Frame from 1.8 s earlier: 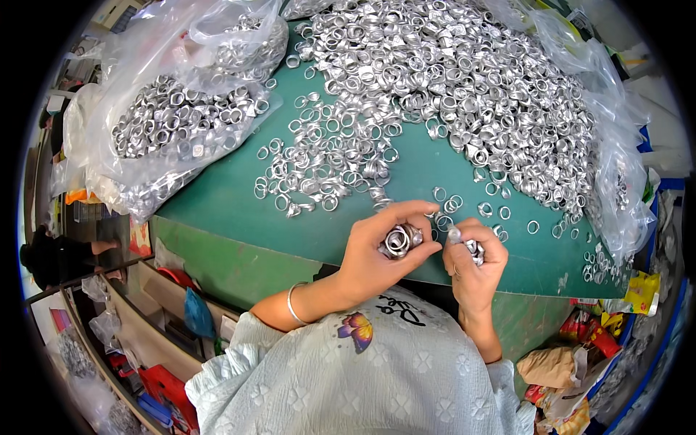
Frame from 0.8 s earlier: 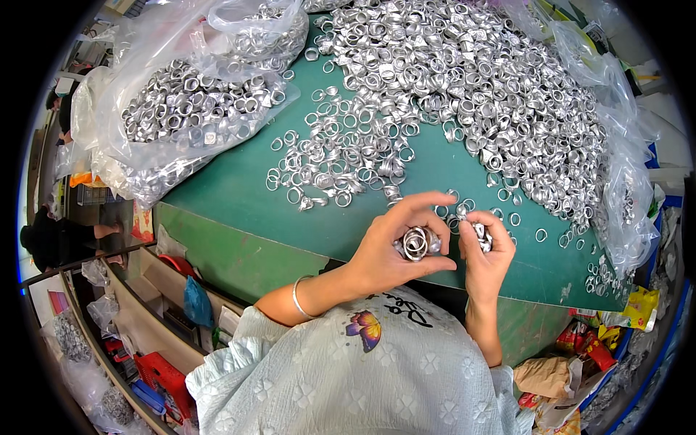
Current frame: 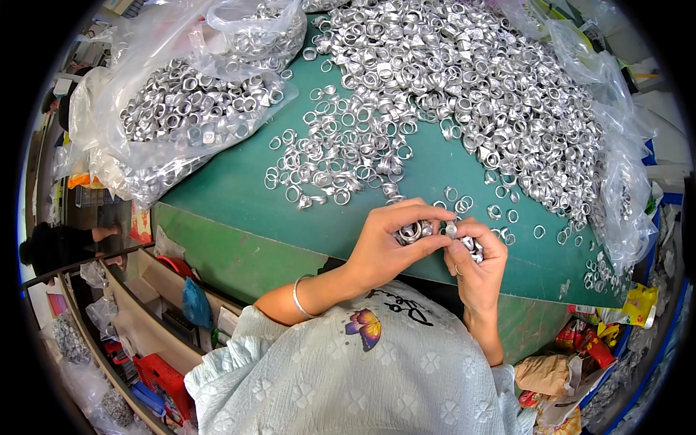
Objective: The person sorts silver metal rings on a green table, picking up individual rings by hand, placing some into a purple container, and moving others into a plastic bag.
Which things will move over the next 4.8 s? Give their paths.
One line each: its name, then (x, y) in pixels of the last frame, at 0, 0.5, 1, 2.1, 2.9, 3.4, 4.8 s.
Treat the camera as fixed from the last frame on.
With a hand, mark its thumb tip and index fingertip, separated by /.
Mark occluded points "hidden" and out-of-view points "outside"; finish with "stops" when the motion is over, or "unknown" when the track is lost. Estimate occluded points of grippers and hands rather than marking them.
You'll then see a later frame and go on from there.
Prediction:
handful of silver rings: (413, 232) (400, 250) (410, 255) (429, 183) (465, 225) (415, 175) (416, 200)
handful of silver rings: (472, 249) (472, 279) (488, 283) (507, 244) (502, 239) (503, 231) (475, 232)
silver ring: (450, 228) (438, 247) (447, 251) hidden hidden hidden hidden
left hand: (441, 242)/(450, 218) (431, 259)/(440, 235) (441, 262)/(448, 240) (432, 187)/(434, 169) (479, 220)/(493, 201) (431, 165)/(441, 150) (444, 208)/(452, 193)
right hand: (450, 242)/(451, 237) (479, 260)/(463, 235) (469, 277)/(489, 249) (521, 219)/(502, 215) (511, 219)/(490, 189) (506, 204)/(492, 189) (516, 193)/(463, 172)

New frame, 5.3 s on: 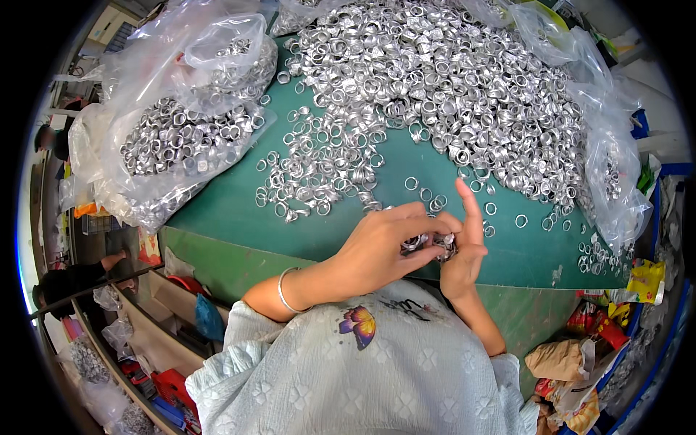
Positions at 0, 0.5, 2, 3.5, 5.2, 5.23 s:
handful of silver rings: (415, 244) (410, 243) (379, 230) (385, 230) (412, 228) (411, 228)
handful of silver rings: (446, 246) (442, 242) (448, 235) (432, 241) (453, 228) (454, 228)
left hand: (432, 254)/(450, 230) (433, 253)/(442, 231) (408, 234)/(405, 226) (413, 229)/(415, 223) (428, 220)/(434, 212) (428, 220)/(433, 211)
right hand: (487, 253)/(457, 180) (476, 243)/(453, 184) (465, 203)/(444, 196) (457, 210)/(421, 194) (428, 233)/(424, 209) (428, 233)/(424, 210)

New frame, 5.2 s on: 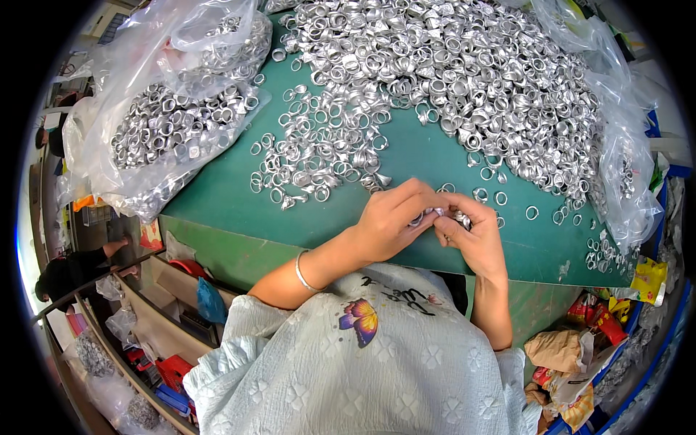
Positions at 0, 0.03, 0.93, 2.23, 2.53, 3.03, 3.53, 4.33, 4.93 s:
handful of silver rings: (418, 219) (416, 219) hidden (396, 220) (396, 224) (396, 232) (399, 233) (373, 205) (385, 202)
handful of silver rings: (461, 220) (462, 220) (471, 227) (468, 242) (464, 239) (455, 242) (454, 247) (600, 47) (534, 59)
silver ring: hidden hidden hidden hidden hidden (428, 229) (432, 229) (588, 23) (499, 43)
left hand: (435, 210)/(442, 202) (434, 210)/(441, 201) (406, 180)/(402, 177) (419, 217)/(423, 208) (404, 234)/(405, 214) (421, 241)/(419, 214) (422, 240)/(427, 220) (393, 203)/(398, 193) (403, 199)/(408, 190)
right hand: (434, 224)/(431, 198) (434, 224)/(431, 198) (450, 216)/(457, 205) (457, 236)/(451, 219) (440, 229)/(443, 218) (432, 237)/(431, 234) (441, 235)/(435, 232) (589, 26)/(585, 28) (503, 53)/(501, 51)

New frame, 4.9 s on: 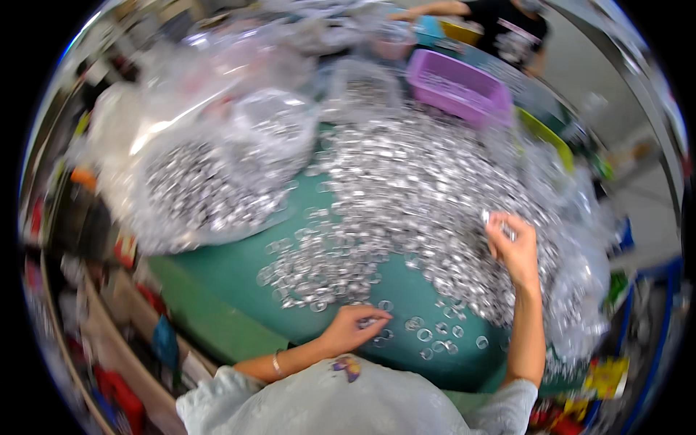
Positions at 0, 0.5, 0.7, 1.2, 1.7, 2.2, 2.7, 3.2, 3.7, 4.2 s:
handful of silver rings: (367, 322) (359, 325) (348, 322) (349, 331) (356, 329) (354, 279) (349, 91) hidden hidden hidden
handful of silver rings: (508, 232) (322, 136) (331, 160) (404, 333) (409, 359) (424, 346) (428, 328) (445, 314) (425, 334) (426, 334)
silver ring: (485, 216) (291, 132) hidden hidden hidden hidden hidden hidden hidden hidden
left hand: (381, 323)/(386, 316) (374, 326)/(379, 319) (363, 322)/(367, 314) (377, 346)/(368, 289) (371, 315)/(385, 302) (350, 260)/(370, 256) (338, 81)/(350, 80) (393, 165)/(405, 157) (411, 351)/(428, 324) (411, 337)/(419, 327)
right hand: (486, 226)/(484, 223) (300, 146)/(300, 144) (311, 135)/(308, 138) (405, 303)/(390, 310) (412, 333)/(400, 336) (426, 322)/(417, 324) (430, 305)/(422, 306) (464, 296)/(448, 297) (453, 322)/(437, 310) (448, 328)/(437, 314)

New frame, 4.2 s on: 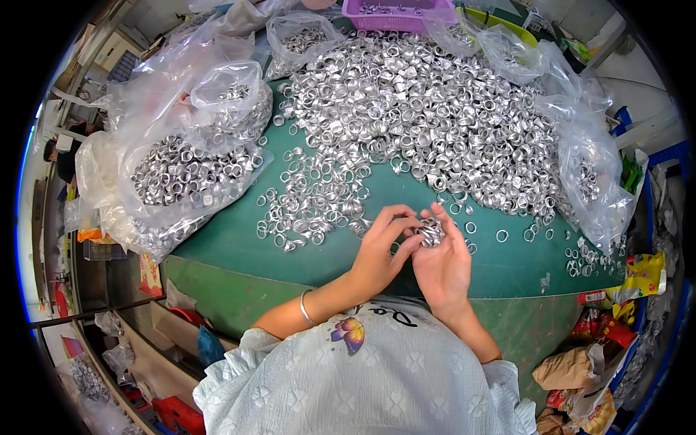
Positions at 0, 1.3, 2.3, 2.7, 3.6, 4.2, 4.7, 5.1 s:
handful of silver rings: (431, 233) (491, 174) (483, 35) (480, 27) hidden hidden hidden hidden
left hand: (417, 240)/(419, 225) (356, 216)/(360, 208) (343, 203)/(347, 196) (342, 203)/(346, 195) (392, 253)/(400, 229) (449, 147)/(453, 119) (456, 118)/(454, 94) (447, 140)/(449, 112)
right hand: (452, 220)/(436, 207) (498, 151)/(487, 146) (488, 25)/(480, 22) (482, 14)/(474, 15) (421, 264)/(441, 228) (474, 138)/(488, 121) (458, 148)/(474, 127) (453, 155)/(469, 131)

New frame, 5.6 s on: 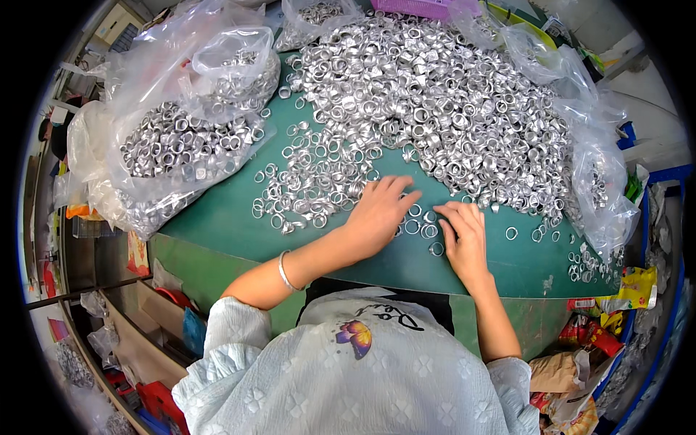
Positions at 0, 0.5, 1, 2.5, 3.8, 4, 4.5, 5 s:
silver ring: hidden (472, 245) (573, 272) hidden hidden hidden hidden hidden
silver ring: hidden hidden hidden hidden (438, 260) (444, 258) (459, 252) (471, 265)
silver ring: hidden hidden hidden hidden (446, 219) (446, 219) (441, 243) (443, 248)
left hand: (399, 209)/(415, 194) (401, 237)/(413, 221) (390, 230)/(407, 217) (388, 238)/(391, 218) (429, 272)/(439, 252) (424, 269)/(435, 247) (419, 265)/(428, 237) (413, 261)/(424, 242)
right hand: (444, 221)/(442, 211) (479, 243)/(476, 238) (571, 270)/(577, 267) (609, 207)/(613, 197) (447, 255)/(432, 249) (451, 250)/(442, 247) (444, 250)/(444, 247) (481, 265)/(471, 264)

